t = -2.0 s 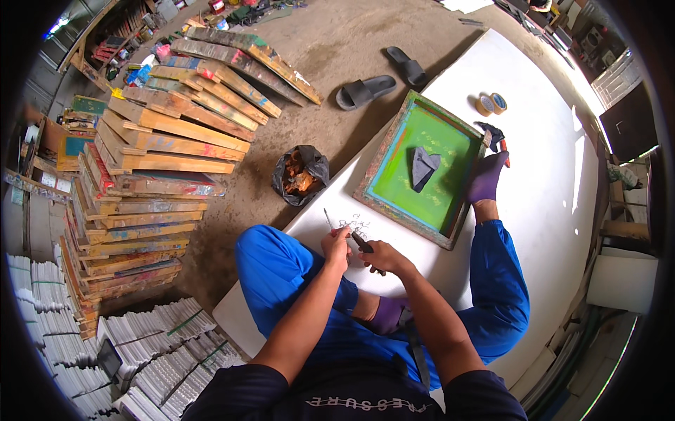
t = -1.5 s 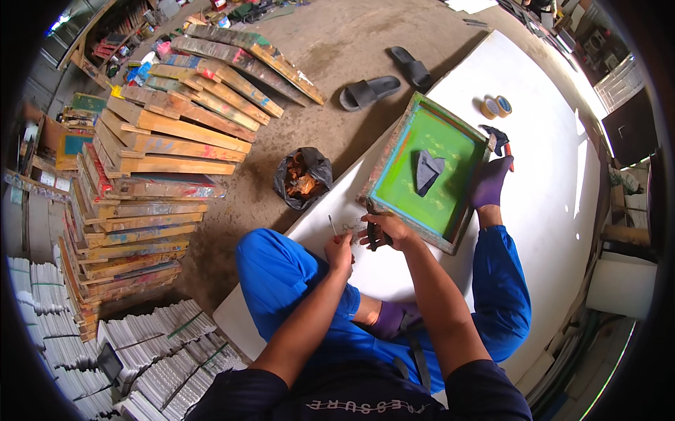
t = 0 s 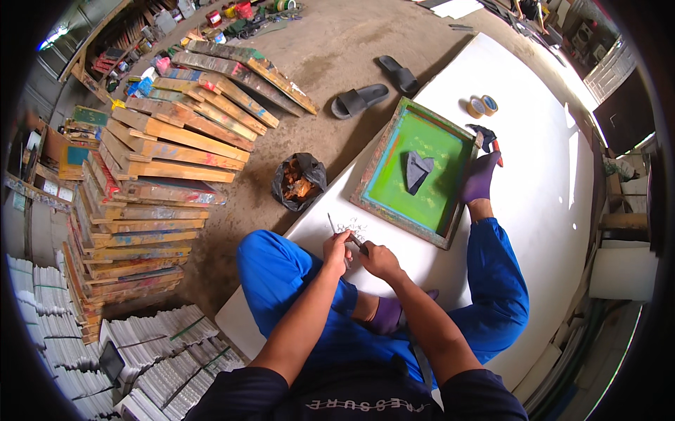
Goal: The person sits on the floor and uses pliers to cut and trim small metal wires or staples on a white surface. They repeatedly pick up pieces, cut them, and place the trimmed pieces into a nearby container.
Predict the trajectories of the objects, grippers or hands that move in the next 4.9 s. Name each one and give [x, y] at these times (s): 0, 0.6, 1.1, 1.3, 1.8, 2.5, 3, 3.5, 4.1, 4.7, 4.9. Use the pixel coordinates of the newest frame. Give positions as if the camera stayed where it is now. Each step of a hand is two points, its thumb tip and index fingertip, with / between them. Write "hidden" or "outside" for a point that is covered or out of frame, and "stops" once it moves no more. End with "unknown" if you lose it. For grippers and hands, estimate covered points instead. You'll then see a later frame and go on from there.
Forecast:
dark-handled pliers: [359, 244] [391, 238] [418, 232] [424, 216] [419, 199] [423, 206] stops
small red-handled screwdriver: [333, 227] [323, 223] [327, 217] [325, 220] [317, 224] [336, 233] [307, 219] [313, 219] [314, 220] [318, 222] [319, 223]
left hand: [348, 228]/[351, 233] [338, 226]/[338, 231] [336, 225]/[338, 229] [334, 228]/[334, 233] [324, 232]/[320, 232] [337, 247]/[332, 229] [323, 226]/[320, 219] [327, 226]/[326, 221] [327, 224]/[328, 223] [329, 229]/[329, 229] [330, 231]/[328, 232]
right hand: [362, 255]/[366, 250] [390, 247]/[396, 241] [412, 239]/[423, 229] [417, 225]/[430, 213] [417, 208]/[426, 196] [336, 251]/[355, 219] [334, 240]/[338, 218] [350, 263]/[345, 242] [355, 271]/[351, 249] [346, 259]/[346, 240] [347, 259]/[346, 239]

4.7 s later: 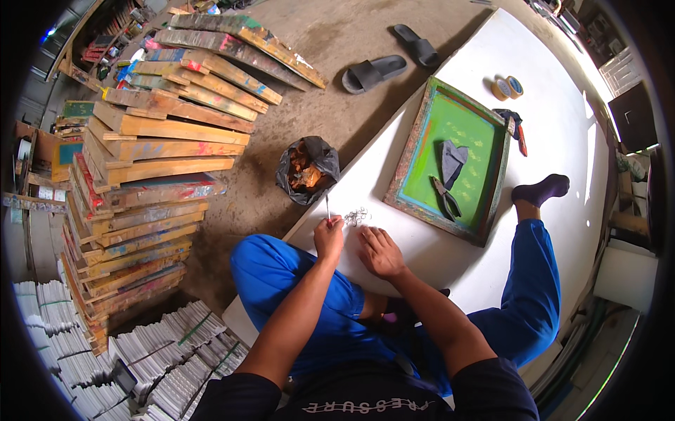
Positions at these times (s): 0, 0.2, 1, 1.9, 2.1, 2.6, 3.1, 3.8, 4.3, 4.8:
small red-handled screwdriver: [328, 212] [330, 212] [337, 215] [330, 212] [329, 211] [308, 210] [309, 203] [315, 208] [338, 216] [342, 217]
pile of small metal staples: [356, 218] [356, 216] [355, 219] [352, 217] [354, 216] [366, 213] [318, 176] hidden hidden hidden
left hand: [340, 219]/[340, 218] [342, 222]/[339, 221] [344, 228]/[342, 220] [335, 224]/[331, 213] [335, 224]/[331, 213] [323, 215]/[316, 206] [325, 216]/[311, 201] [327, 218]/[319, 206] [341, 229]/[340, 216] [345, 234]/[345, 216]
right hand: [360, 253]/[360, 232] [360, 253]/[360, 231] [357, 231]/[379, 211] [349, 225]/[351, 212] [352, 223]/[351, 217] [362, 209]/[365, 210] [312, 173]/[316, 178] [322, 187]/[313, 172] [365, 251]/[364, 233] [356, 237]/[358, 213]

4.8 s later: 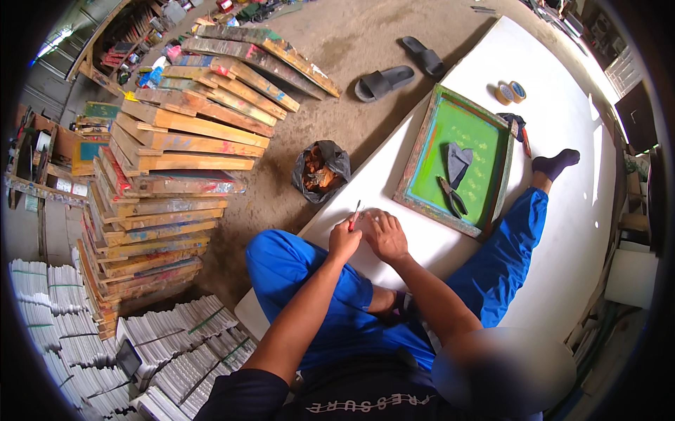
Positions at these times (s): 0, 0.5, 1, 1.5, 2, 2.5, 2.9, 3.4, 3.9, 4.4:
small red-handled screwdriver: [354, 217] [347, 215] [350, 217] [345, 216] [344, 214] [315, 212] [321, 209] [325, 215] [347, 216] [341, 215]
left hand: [357, 233]/[357, 216] [353, 230]/[352, 214] [355, 230]/[354, 215] [352, 229]/[351, 215] [352, 229]/[350, 215] [331, 215]/[325, 207] [336, 215]/[328, 206] [339, 217]/[338, 211] [358, 225]/[351, 213] [352, 224]/[346, 216]
right hand: [367, 235]/[370, 212] [368, 229]/[371, 213] [366, 228]/[365, 211] [364, 225]/[361, 214] [362, 221]/[362, 218] [369, 199]/[370, 200] [322, 178]/[324, 177] [353, 202]/[351, 194] [363, 230]/[363, 210] [362, 216]/[356, 210]

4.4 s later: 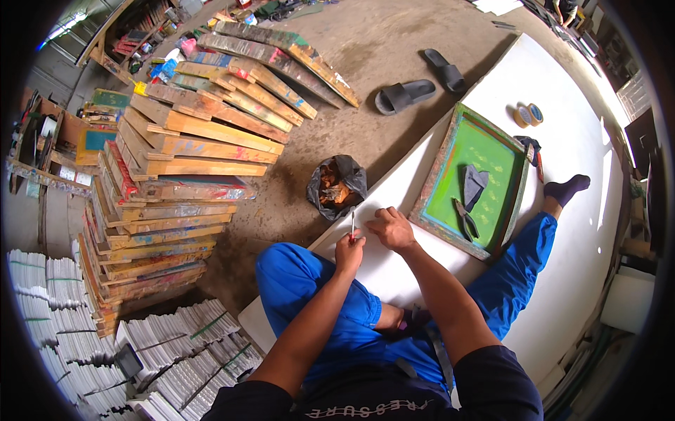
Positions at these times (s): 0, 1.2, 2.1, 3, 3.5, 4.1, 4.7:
right hand: [374, 231]/[369, 225] [371, 204]/[374, 203] [370, 250]/[374, 229] [369, 225]/[372, 224] [378, 212]/[380, 212] [368, 210]/[370, 208] [374, 227]/[372, 224]

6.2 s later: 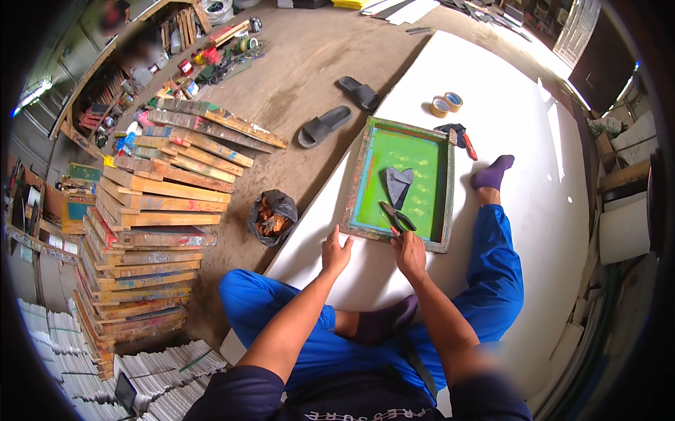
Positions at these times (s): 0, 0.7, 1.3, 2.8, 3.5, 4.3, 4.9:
small red-handled screwdriver: [393, 229] [375, 253] [352, 259] [413, 252] [342, 278] stops
wooden frame with green screen: [400, 184] [394, 224] [391, 223] [386, 225] stops
left hand: [352, 237]/[336, 226] [329, 256]/[323, 253] [325, 260]/[320, 257] [321, 268]/[319, 263] [327, 269]/[322, 266] stops
right hand: [393, 241]/[402, 238] [375, 267]/[388, 265] [356, 273]/[366, 266] [415, 262]/[418, 251] [351, 288]/[350, 276] [349, 289]/[347, 274] [347, 287]/[344, 274]

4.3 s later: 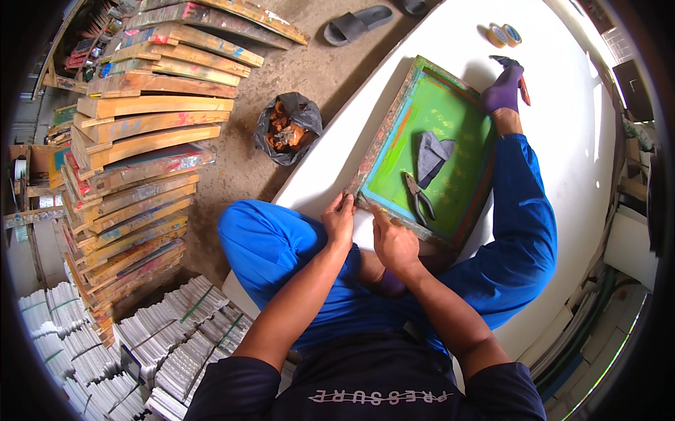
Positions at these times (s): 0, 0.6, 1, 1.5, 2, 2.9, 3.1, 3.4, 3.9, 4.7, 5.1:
small red-handled screwdriver: [369, 209] [367, 207] [366, 207] [367, 206] [377, 204] [366, 205] [366, 202] [371, 193] [369, 203] stops
right hand: [378, 225]/[376, 206] [374, 221]/[372, 205] [371, 218]/[368, 201] [375, 220]/[375, 202] [382, 215]/[382, 205] [376, 215]/[373, 205] [374, 212]/[371, 203] [382, 206]/[378, 195] [380, 214]/[377, 204] stops

